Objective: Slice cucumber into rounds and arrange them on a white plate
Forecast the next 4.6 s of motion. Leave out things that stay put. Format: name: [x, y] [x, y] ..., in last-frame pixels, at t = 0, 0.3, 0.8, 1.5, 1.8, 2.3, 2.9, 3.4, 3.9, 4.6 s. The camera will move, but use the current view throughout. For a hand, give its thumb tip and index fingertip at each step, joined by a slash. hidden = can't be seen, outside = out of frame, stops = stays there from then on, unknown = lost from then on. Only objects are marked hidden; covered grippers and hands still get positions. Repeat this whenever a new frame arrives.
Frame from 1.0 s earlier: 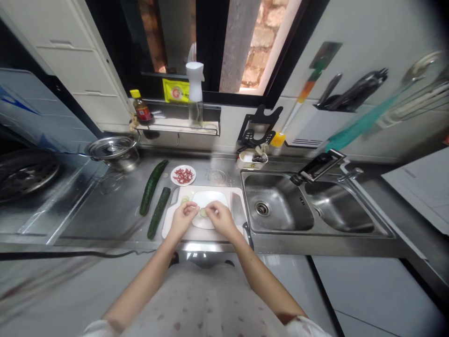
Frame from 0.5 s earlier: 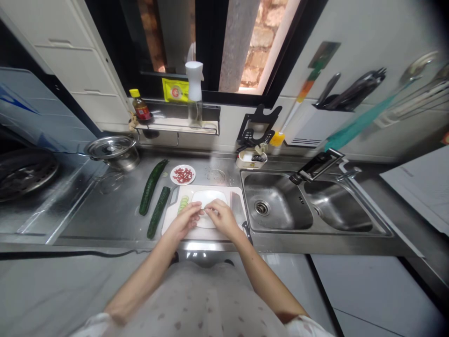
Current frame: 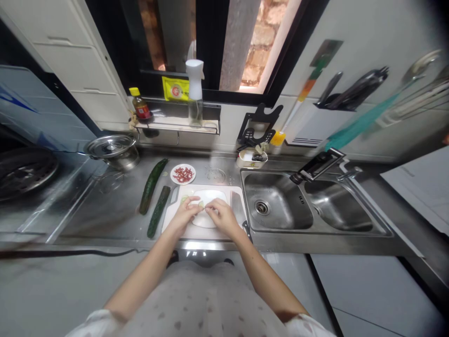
thin cucumber slice: [201, 207] [200, 205] [205, 202] [210, 199] [210, 199] [209, 196] stops
left hand: [204, 207]/[200, 198] [203, 208]/[199, 198] [207, 205]/[202, 195] [210, 201]/[208, 193] [208, 200]/[208, 193] [206, 197]/[209, 192] [206, 197]/[208, 195] [206, 195]/[208, 192] stops
right hand: [207, 208]/[205, 210] [206, 208]/[205, 210] [209, 206]/[208, 209] [213, 202]/[211, 204] [214, 200]/[212, 203] [213, 199]/[213, 202] [211, 202]/[211, 202] [211, 201]/[211, 201] stops

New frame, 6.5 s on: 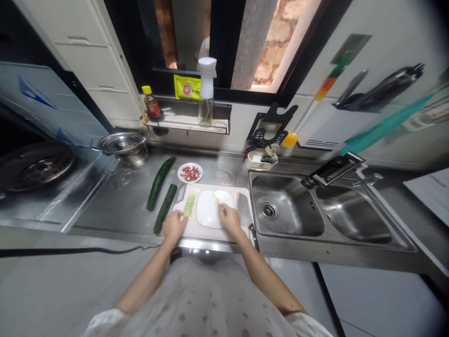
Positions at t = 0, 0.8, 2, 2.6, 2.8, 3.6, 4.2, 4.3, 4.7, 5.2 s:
thin cucumber slice: [186, 214] [198, 208] [207, 209] [207, 209] [205, 206] [208, 207] [212, 204] [214, 202] [216, 200] [216, 198]
left hand: [185, 217]/[182, 215] [198, 208]/[195, 205] [206, 204]/[207, 200] [209, 208]/[207, 197] [210, 208]/[206, 195] [210, 208]/[207, 196] [212, 207]/[208, 197] [212, 207]/[210, 199] [211, 203]/[211, 200] [212, 196]/[211, 196]
right hand: [221, 208]/[219, 206] [210, 205]/[208, 202] [212, 207]/[210, 209] [211, 207]/[210, 210] [212, 206]/[211, 209] [213, 204]/[214, 211] [217, 203]/[218, 207] [219, 203]/[220, 207] [221, 201]/[221, 201] [221, 196]/[222, 196]

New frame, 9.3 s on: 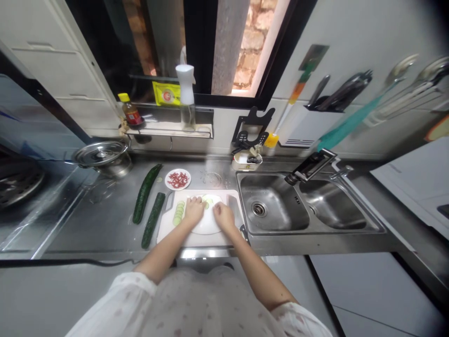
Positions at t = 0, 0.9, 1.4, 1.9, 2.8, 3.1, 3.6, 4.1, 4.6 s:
thin cucumber slice: hidden hidden hidden [176, 221] [192, 214] [195, 217] [197, 214] [196, 213] [197, 208]
left hand: [203, 206]/[204, 206] [195, 222]/[199, 220] [186, 225]/[188, 223] [175, 224]/[171, 221] [189, 212]/[188, 209] [194, 213]/[193, 210] [195, 207]/[195, 209] [197, 211]/[194, 202] [198, 212]/[194, 199]
right hand: [215, 207]/[215, 208] [211, 218]/[209, 220] [209, 222]/[208, 224] [208, 222]/[206, 224] [201, 212]/[199, 208] [199, 212]/[197, 213] stops

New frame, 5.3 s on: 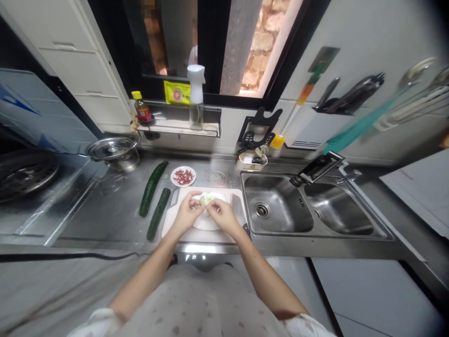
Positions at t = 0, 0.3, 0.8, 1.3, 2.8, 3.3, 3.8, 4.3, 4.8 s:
thin cucumber slice: [205, 202] [207, 204] [213, 213] [215, 215] [218, 210] stops
left hand: [206, 206]/[201, 195] [208, 208]/[205, 196] [213, 213]/[211, 203] [214, 218]/[216, 210] [218, 209]/[218, 206] stops
right hand: [209, 207]/[207, 209] [211, 208]/[210, 210] [216, 214]/[215, 217] [220, 218]/[219, 221] [222, 215]/[222, 216] stops

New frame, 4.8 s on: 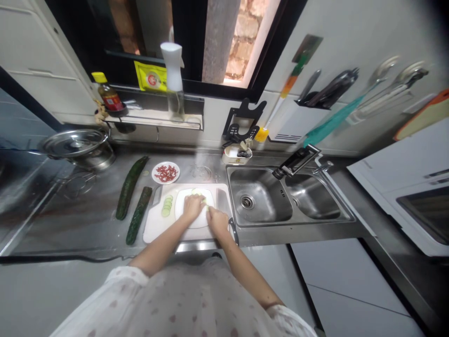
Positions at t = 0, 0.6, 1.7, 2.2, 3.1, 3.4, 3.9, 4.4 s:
left hand: [204, 202]/[205, 199] [193, 196]/[194, 194] [201, 207]/[205, 206] [202, 207]/[205, 206] [201, 209]/[205, 207] [199, 209]/[204, 207] [171, 211]/[173, 206] [164, 213]/[161, 211]

